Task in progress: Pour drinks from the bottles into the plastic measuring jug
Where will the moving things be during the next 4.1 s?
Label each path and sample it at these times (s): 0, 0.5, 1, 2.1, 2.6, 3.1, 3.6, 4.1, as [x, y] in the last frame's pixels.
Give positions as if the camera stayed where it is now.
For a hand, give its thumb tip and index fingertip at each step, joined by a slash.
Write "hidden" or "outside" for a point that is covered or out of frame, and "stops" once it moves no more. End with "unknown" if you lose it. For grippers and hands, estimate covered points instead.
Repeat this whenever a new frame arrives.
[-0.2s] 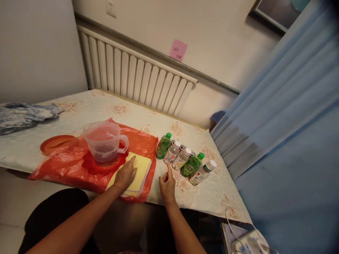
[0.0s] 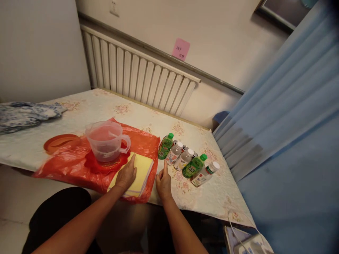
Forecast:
clear tea bottle with white label and green neck band: [204, 175] [204, 175] [204, 175] [204, 175] [204, 175] [204, 174] [190, 181] [162, 184]
white bottle cap: [216, 166] [216, 166] [216, 166] [216, 166] [216, 166] [215, 165] [200, 168] [161, 165]
left hand: [134, 168]/[134, 155] [134, 169]/[135, 155] [134, 169]/[135, 155] [134, 168]/[135, 156] [136, 169]/[137, 166] [137, 173]/[140, 171] [163, 177]/[165, 168] [162, 168]/[168, 158]
right hand: [159, 175]/[165, 160] [158, 175]/[163, 161] [158, 176]/[163, 161] [158, 176]/[163, 163] [202, 183]/[212, 180] [200, 179]/[204, 175] [186, 189]/[190, 177] [162, 194]/[162, 176]

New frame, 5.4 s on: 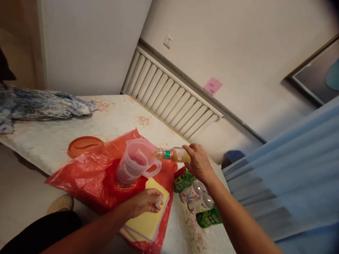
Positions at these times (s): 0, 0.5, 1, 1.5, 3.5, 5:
clear tea bottle with white label and green neck band: [179, 155] [174, 146] [167, 144] [177, 169] [177, 187] [134, 139]
white bottle cap: [159, 204] [157, 198] [157, 196] [159, 195] [182, 169] [140, 128]
left hand: [163, 199]/[162, 197] [160, 200]/[162, 195] [160, 198]/[161, 195] [161, 196]/[162, 193] [165, 187]/[165, 180] [158, 208]/[163, 202]
right hand: [189, 160]/[182, 147] [188, 148]/[177, 137] [178, 142]/[168, 135] [180, 178]/[180, 163] [174, 197]/[177, 182] [146, 151]/[148, 146]

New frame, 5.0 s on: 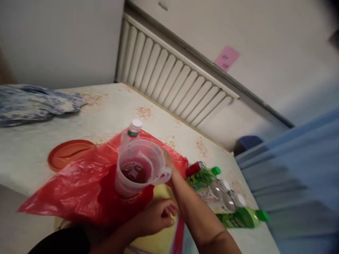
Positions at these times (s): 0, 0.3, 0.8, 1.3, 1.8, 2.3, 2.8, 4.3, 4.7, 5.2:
green tea bottle: [239, 219] [239, 219] [239, 219] [241, 223] [197, 230] [192, 232] [204, 196] [180, 149] [176, 149] [179, 160]
green bottle cap: [263, 216] [263, 216] [263, 216] [268, 219] [187, 211] [171, 210] [169, 215] stops
left hand: [170, 224]/[177, 214] [176, 220]/[180, 212] [176, 219]/[178, 209] [178, 218]/[180, 209] [182, 214]/[183, 195] [173, 205]/[168, 207] [172, 214]/[171, 208] [166, 217]/[172, 205] stops
right hand: [149, 153]/[150, 145] [189, 205]/[192, 193] [236, 223]/[245, 228] [230, 223]/[236, 225] [201, 244]/[198, 221] [197, 245]/[192, 223] [211, 209]/[205, 184] [194, 144]/[179, 137] [192, 144]/[175, 137] [196, 167]/[185, 145]

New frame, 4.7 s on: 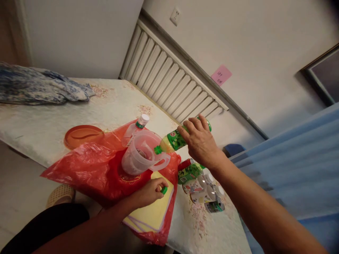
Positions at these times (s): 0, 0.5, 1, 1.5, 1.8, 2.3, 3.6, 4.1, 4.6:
green tea bottle: [178, 138] [178, 148] [187, 191] [177, 200] [177, 200] [178, 201] [171, 139] [159, 133] [148, 128]
green bottle cap: [164, 190] [165, 188] [167, 184] [167, 182] [166, 183] [168, 185] [180, 129] [167, 123] [155, 117]
left hand: [160, 196]/[167, 189] [162, 195]/[167, 188] [164, 190]/[166, 184] [165, 187]/[167, 181] [165, 187]/[168, 182] [166, 188]/[171, 184] [160, 196]/[166, 189] stops
right hand: [189, 136]/[177, 130] [190, 156]/[183, 138] [187, 201]/[186, 183] [180, 211]/[180, 193] [181, 211]/[179, 193] [181, 214]/[178, 195] [165, 149]/[167, 143] unknown

